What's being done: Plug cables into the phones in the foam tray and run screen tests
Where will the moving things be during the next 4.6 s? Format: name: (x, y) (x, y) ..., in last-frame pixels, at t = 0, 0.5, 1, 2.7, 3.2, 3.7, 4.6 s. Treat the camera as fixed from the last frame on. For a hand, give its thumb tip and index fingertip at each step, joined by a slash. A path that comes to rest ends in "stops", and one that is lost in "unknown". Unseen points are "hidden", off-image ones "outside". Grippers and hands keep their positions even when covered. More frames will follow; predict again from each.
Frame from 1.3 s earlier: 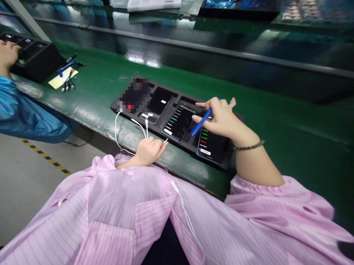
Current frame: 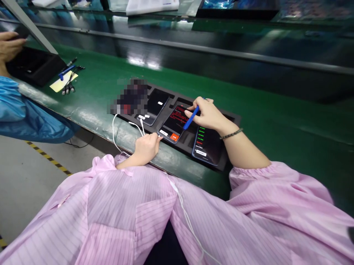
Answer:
blue pen: (192, 116) (193, 113) (201, 176) (234, 158) (220, 160) (207, 163) (184, 170)
white earphone cable: (174, 187) (171, 191) (168, 193) (192, 154) (185, 174) (178, 195) (158, 190)
bunch of white charging cables: (134, 124) (132, 125) (59, 142) (133, 112) (141, 109) (125, 143) (92, 127)
left hand: (161, 137)/(155, 143) (161, 136)/(156, 137) (20, 127)/(29, 127) (159, 129)/(164, 129) (160, 130)/(163, 131) (162, 155)/(169, 155) (111, 119)/(111, 124)
right hand: (184, 113)/(190, 110) (187, 108)/(195, 107) (172, 170)/(169, 159) (199, 175)/(205, 179) unknown

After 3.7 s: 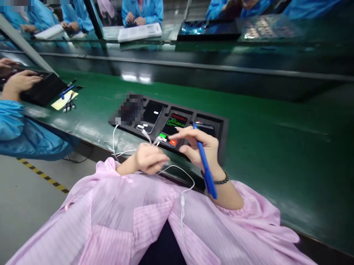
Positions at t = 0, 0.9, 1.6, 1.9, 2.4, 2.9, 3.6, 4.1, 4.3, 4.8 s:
blue pen: (204, 162) (186, 172) (209, 169) (177, 178) (180, 159) (178, 160) (171, 161) (177, 159) (187, 158) (192, 160)
white earphone cable: (183, 197) (163, 195) (165, 175) (97, 197) (116, 177) stops
bunch of white charging cables: (127, 152) (94, 140) (109, 130) (108, 130) (110, 129) (109, 128) (106, 129) (105, 132) (104, 131) (108, 130)
left hand: (163, 160)/(169, 159) (112, 131)/(112, 135) (121, 127)/(120, 130) (122, 126)/(119, 130) (122, 127)/(120, 130) (122, 128)/(119, 131) (120, 127)/(116, 129) stops
right hand: (177, 158)/(172, 144) (166, 156)/(160, 153) (184, 157)/(184, 163) (152, 162)/(144, 165) (162, 149)/(160, 144) (164, 143)/(160, 146) (159, 143)/(159, 145) (162, 144)/(161, 142) (168, 145)/(170, 140) (173, 146)/(175, 142)

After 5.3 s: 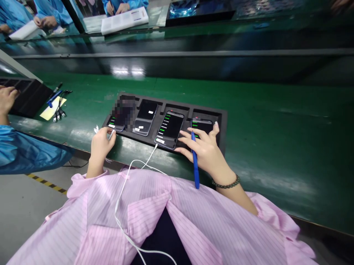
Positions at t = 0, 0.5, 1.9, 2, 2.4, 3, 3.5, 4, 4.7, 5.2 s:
blue pen: (195, 160) (193, 161) (198, 146) (199, 138) (194, 133) (192, 126) (188, 124) (217, 130) (235, 141) (242, 151)
white earphone cable: (117, 205) (117, 205) (126, 212) (131, 210) (136, 206) (139, 204) (142, 203) (139, 199) (140, 199) (138, 208)
bunch of white charging cables: (100, 137) (103, 138) (139, 147) (141, 148) (149, 151) (151, 150) (152, 149) (146, 157) (147, 153) (142, 155)
black smartphone with test screen: (169, 130) (169, 130) (169, 130) (169, 130) (169, 130) (169, 130) (169, 129) (171, 130) (170, 130) (170, 137)
left hand: (114, 132)/(112, 131) (112, 134)/(111, 134) (154, 153)/(158, 150) (155, 154)/(161, 151) (156, 151)/(156, 148) (157, 151)/(157, 148) (159, 150)/(159, 146) (153, 148)/(149, 150) (153, 146)/(152, 151) (149, 148)/(146, 155)
right hand: (175, 146)/(177, 142) (171, 148)/(174, 143) (177, 134)/(175, 130) (179, 128)/(177, 124) (175, 124)/(170, 125) (174, 121)/(171, 116) (173, 114)/(170, 117) (194, 115)/(188, 114) (213, 128)/(212, 124) (225, 131)/(216, 132)

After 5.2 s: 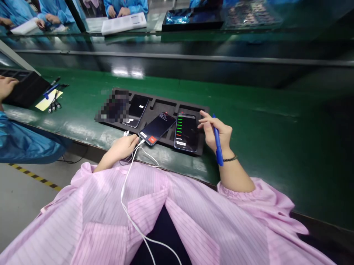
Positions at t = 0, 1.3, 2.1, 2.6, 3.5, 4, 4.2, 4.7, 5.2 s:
blue pen: (217, 141) (210, 143) (206, 129) (208, 128) (217, 199) (218, 188) (221, 185) (225, 169) (210, 158)
white earphone cable: (123, 191) (175, 192) (177, 190) (177, 189) (176, 175) (171, 173) (174, 174) (182, 162) (176, 149)
bunch of white charging cables: (132, 146) (134, 152) (134, 152) (134, 152) (142, 131) (142, 128) (139, 127) (114, 159) (112, 158)
black smartphone with test screen: (158, 128) (157, 128) (157, 128) (157, 128) (161, 127) (160, 122) (159, 122) stops
left hand: (138, 139)/(136, 146) (181, 157)/(177, 164) (178, 152)/(177, 161) (176, 152)/(177, 154) (159, 147)/(157, 119) (163, 138)/(153, 120) (162, 136)/(150, 115) (105, 123)/(99, 116) (106, 121)/(97, 112)
right hand: (204, 122)/(197, 125) (197, 127)/(193, 131) (193, 112)/(195, 119) (196, 110)/(196, 118) (187, 187)/(183, 190) (182, 181)/(180, 181) (186, 183)/(179, 182) (192, 167)/(185, 167) (181, 146)/(184, 159)

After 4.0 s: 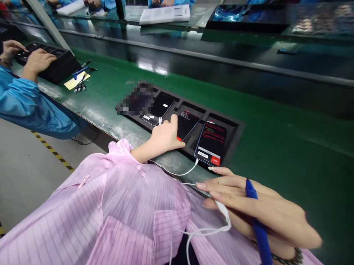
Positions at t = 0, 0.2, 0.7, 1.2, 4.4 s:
blue pen: (259, 225) (267, 223) (280, 207) (257, 186) hidden
white earphone cable: (194, 186) (198, 188) (214, 179) (208, 163) hidden
bunch of white charging cables: (159, 127) (157, 125) (124, 150) (122, 149) (137, 132)
left hand: (181, 143)/(175, 121) (181, 141)/(174, 115) (124, 113)/(119, 105) (125, 111)/(119, 101) (155, 124)/(149, 127)
right hand: (206, 199)/(204, 198) (212, 204)/(204, 200) (224, 189)/(220, 187) (215, 160)/(218, 177) unknown

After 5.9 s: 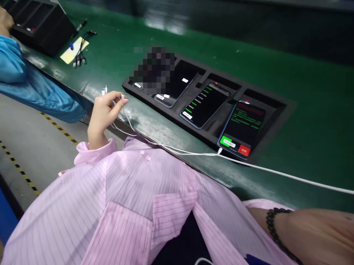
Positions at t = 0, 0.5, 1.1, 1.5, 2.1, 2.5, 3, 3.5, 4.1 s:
blue pen: hidden outside (254, 186) (219, 176) (267, 182) (239, 172) (232, 166) stops
bunch of white charging cables: (117, 118) (115, 113) (106, 109) (94, 110) (109, 115) (155, 118) (138, 116) (189, 125) (168, 123)
left hand: (128, 100)/(126, 101) (115, 94)/(114, 94) (98, 88)/(96, 91) (79, 92)/(78, 98) (99, 92)/(99, 102) (178, 125)/(169, 124) (161, 122)/(153, 122) (209, 147)/(197, 146) (179, 135)/(185, 136)

